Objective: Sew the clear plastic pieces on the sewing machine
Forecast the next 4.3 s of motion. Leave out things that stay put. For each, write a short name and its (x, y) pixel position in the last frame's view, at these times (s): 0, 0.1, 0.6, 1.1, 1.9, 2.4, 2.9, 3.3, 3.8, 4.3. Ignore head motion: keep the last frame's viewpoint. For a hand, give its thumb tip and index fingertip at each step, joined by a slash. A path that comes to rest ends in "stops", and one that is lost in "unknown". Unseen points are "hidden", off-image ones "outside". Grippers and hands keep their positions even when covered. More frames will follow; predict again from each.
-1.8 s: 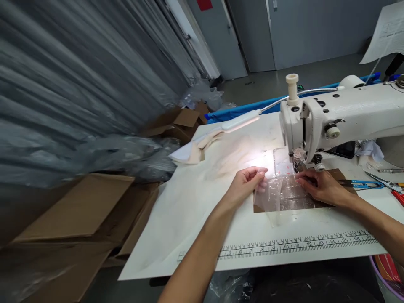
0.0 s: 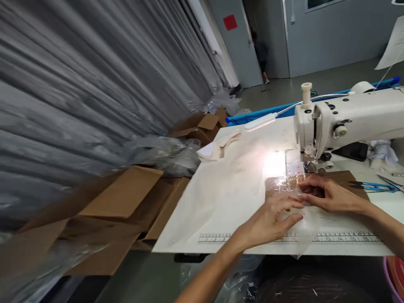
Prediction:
sheer translucent piece: (302, 215) (303, 211) (302, 201) (290, 191) (303, 184) (299, 185) (289, 180) (297, 176) stops
left hand: (303, 214)/(308, 211) (293, 195)/(297, 192) (295, 195)/(298, 198) (276, 180)/(279, 175) (302, 179)/(301, 184) (295, 174)/(292, 178) unknown
right hand: (302, 196)/(296, 188) (302, 195)/(297, 191) (305, 186)/(297, 177) (305, 191)/(299, 180) (309, 181)/(305, 179) (304, 186)/(310, 193) (305, 177)/(303, 178) (308, 180)/(302, 177) (315, 192)/(301, 191) (313, 181)/(302, 177)

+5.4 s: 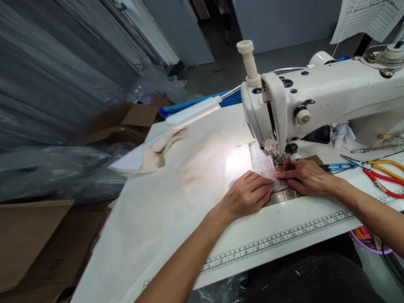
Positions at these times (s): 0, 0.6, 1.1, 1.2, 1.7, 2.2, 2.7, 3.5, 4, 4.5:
sheer translucent piece: (268, 173) (266, 175) (267, 176) (267, 176) (266, 176) (268, 174) (267, 165) (267, 164) (267, 168) (267, 167)
left hand: (272, 187)/(274, 189) (273, 191)/(274, 191) (276, 200)/(269, 177) (275, 199)/(269, 179) (272, 194)/(266, 182) (274, 192)/(271, 169) (273, 175)/(273, 162) (272, 175)/(271, 162) (270, 187)/(275, 185) (273, 183)/(274, 184)
right hand: (286, 179)/(273, 178) (289, 186)/(274, 187) (288, 186)/(276, 188) (288, 186)/(276, 188) (288, 185)/(274, 186) (288, 186)/(275, 187) (285, 180)/(275, 179) stops

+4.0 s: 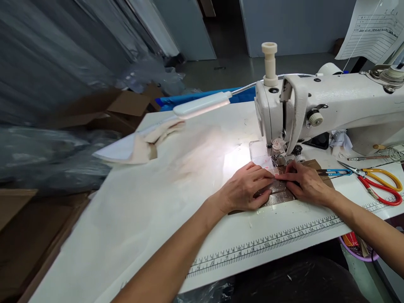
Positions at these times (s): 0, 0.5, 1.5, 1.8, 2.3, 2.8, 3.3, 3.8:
sheer translucent piece: (268, 168) (267, 167) (265, 166) (265, 165) (264, 161) (263, 155) (259, 152) (258, 150)
left hand: (270, 188)/(275, 186) (273, 183)/(274, 184) (271, 195)/(273, 187) (270, 193)/(275, 185) (271, 189)/(274, 177) (272, 184)/(272, 170) (272, 183)/(269, 169) (273, 180)/(270, 161)
right hand: (286, 179)/(274, 178) (285, 180)/(274, 178) (287, 181)/(274, 177) (286, 181)/(274, 177) (283, 177)/(274, 174) (282, 174)/(276, 169) (285, 162)/(292, 168) (293, 163)/(289, 159)

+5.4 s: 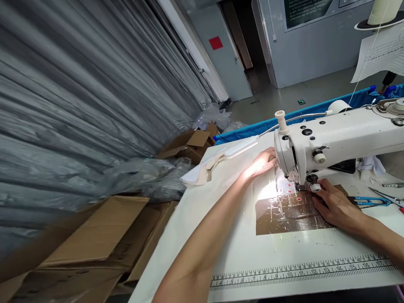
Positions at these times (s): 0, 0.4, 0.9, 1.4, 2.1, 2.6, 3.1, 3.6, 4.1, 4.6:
sheer translucent piece: (273, 175) (260, 176) hidden hidden hidden hidden hidden hidden hidden hidden
sheer translucent piece: hidden hidden (268, 213) (294, 215) (288, 205) (281, 202) (281, 200) (287, 194) stops
left hand: (275, 160)/(280, 163) (266, 164)/(272, 165) (281, 224)/(283, 210) (307, 240)/(316, 224) (286, 195)/(287, 189) (284, 184)/(285, 181) (280, 174)/(284, 178) (295, 205)/(299, 202) (290, 202)/(293, 208) (294, 204)/(297, 207)
right hand: (314, 196)/(307, 195) (314, 196)/(305, 194) (315, 197)/(306, 195) (308, 203)/(311, 207) (305, 204)/(305, 200) (305, 206)/(301, 205) (307, 203)/(304, 201) (303, 208)/(298, 205) (302, 199)/(295, 193) (304, 203)/(295, 197)

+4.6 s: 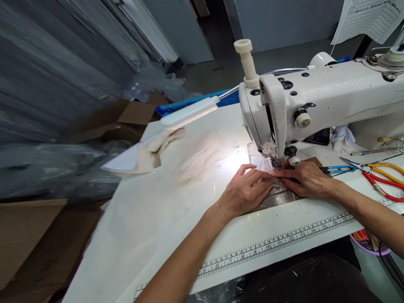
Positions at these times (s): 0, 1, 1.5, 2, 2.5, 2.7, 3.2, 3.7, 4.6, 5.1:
left hand: (270, 182)/(273, 184) (272, 186)/(272, 187) (273, 187)/(272, 188) (272, 186)/(272, 187) (272, 188)/(272, 185) (266, 178)/(267, 178) (269, 179)/(272, 176) (270, 175)/(271, 168) (270, 176)/(273, 166) (267, 184)/(271, 183)
right hand: (281, 179)/(271, 174) (286, 172)/(274, 168) (289, 170)/(278, 170) (287, 180)/(273, 179) (287, 187)/(273, 188) (287, 187)/(274, 189) (287, 187)/(275, 189) (283, 182)/(276, 182) (284, 181)/(273, 180) (284, 180)/(274, 178)

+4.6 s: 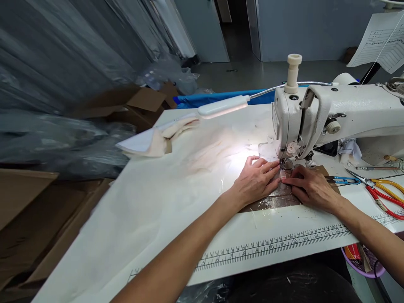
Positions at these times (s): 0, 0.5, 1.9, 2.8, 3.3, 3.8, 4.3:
sheer translucent piece: (275, 166) (272, 168) (275, 169) (272, 164) (270, 157) (268, 155) (268, 152)
left hand: (280, 177)/(283, 168) (277, 184)/(280, 184) (278, 193)/(281, 192) (279, 188)/(283, 179) (281, 184)/(282, 172) (282, 184)/(281, 169) (283, 184)/(282, 163)
right hand: (292, 184)/(281, 181) (292, 183)/(282, 180) (293, 185)/(282, 182) (291, 181)/(281, 177) (290, 178)/(283, 173) (297, 167)/(296, 168) (304, 175)/(295, 173)

